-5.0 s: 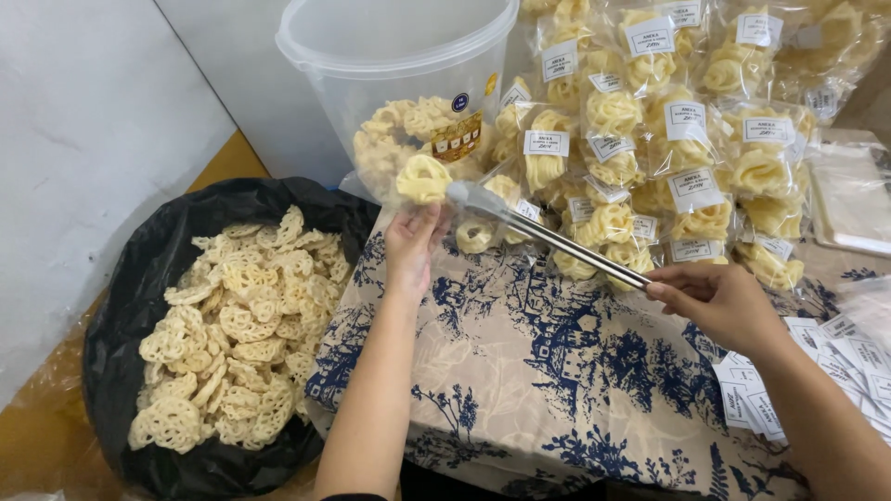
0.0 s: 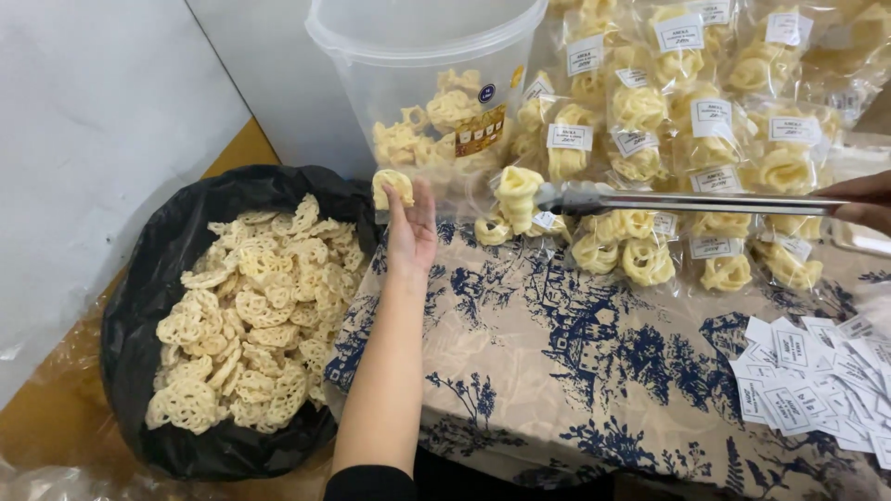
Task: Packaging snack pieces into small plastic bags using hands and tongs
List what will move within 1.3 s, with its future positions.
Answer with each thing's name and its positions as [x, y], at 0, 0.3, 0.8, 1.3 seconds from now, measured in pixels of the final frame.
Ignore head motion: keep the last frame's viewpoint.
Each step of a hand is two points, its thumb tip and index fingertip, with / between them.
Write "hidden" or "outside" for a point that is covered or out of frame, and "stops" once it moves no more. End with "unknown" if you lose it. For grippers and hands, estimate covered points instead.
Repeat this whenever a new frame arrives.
metal tongs with grey tips: [703, 203] [703, 225] [658, 190] [612, 205]
small clear plastic bag: [432, 195] [435, 194] [423, 187] [411, 193]
yellow curled snack piece: [518, 196] [517, 213] [502, 109] [433, 166]
right hand: [826, 211]/[811, 192] [809, 228]/[791, 212] [740, 240]/[742, 214] [685, 247]/[693, 212]

